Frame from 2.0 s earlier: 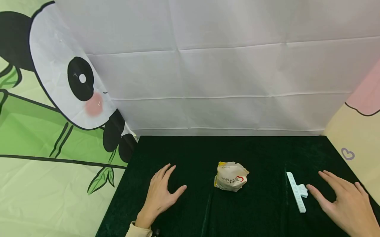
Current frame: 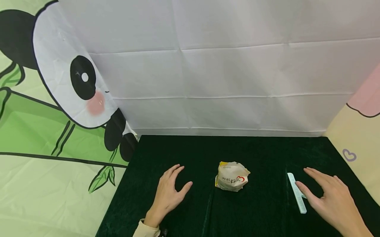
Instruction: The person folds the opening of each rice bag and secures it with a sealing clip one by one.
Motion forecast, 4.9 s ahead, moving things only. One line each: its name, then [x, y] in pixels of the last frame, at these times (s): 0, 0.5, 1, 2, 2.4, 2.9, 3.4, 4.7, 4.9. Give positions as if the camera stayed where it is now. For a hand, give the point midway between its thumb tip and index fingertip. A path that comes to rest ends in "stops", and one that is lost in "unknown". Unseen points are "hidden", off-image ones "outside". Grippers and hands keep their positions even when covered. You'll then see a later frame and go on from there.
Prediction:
right hand: [294, 175] [294, 172] [291, 170] [284, 168] [280, 168] [274, 166] [272, 165] [264, 166] [263, 166]

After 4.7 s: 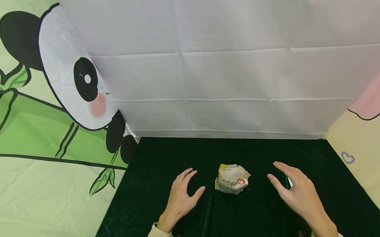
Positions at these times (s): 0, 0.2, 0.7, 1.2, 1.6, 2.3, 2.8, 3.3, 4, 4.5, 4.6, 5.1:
right hand: [265, 168] [264, 168] [260, 168] [258, 169] [256, 169] [253, 171] [251, 173] [249, 174] [247, 174] [244, 174] stops

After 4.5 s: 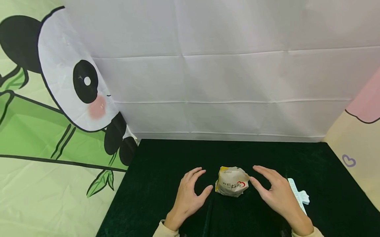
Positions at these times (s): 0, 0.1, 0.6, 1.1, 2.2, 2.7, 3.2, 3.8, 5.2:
left hand: [204, 177] [204, 177] [205, 177] [207, 177] [211, 176] [214, 177] [216, 177] [217, 175] [220, 170]
right hand: [246, 171] [246, 171] [245, 172] [243, 171] [241, 168] [239, 167] [237, 166] [235, 166] [232, 167]

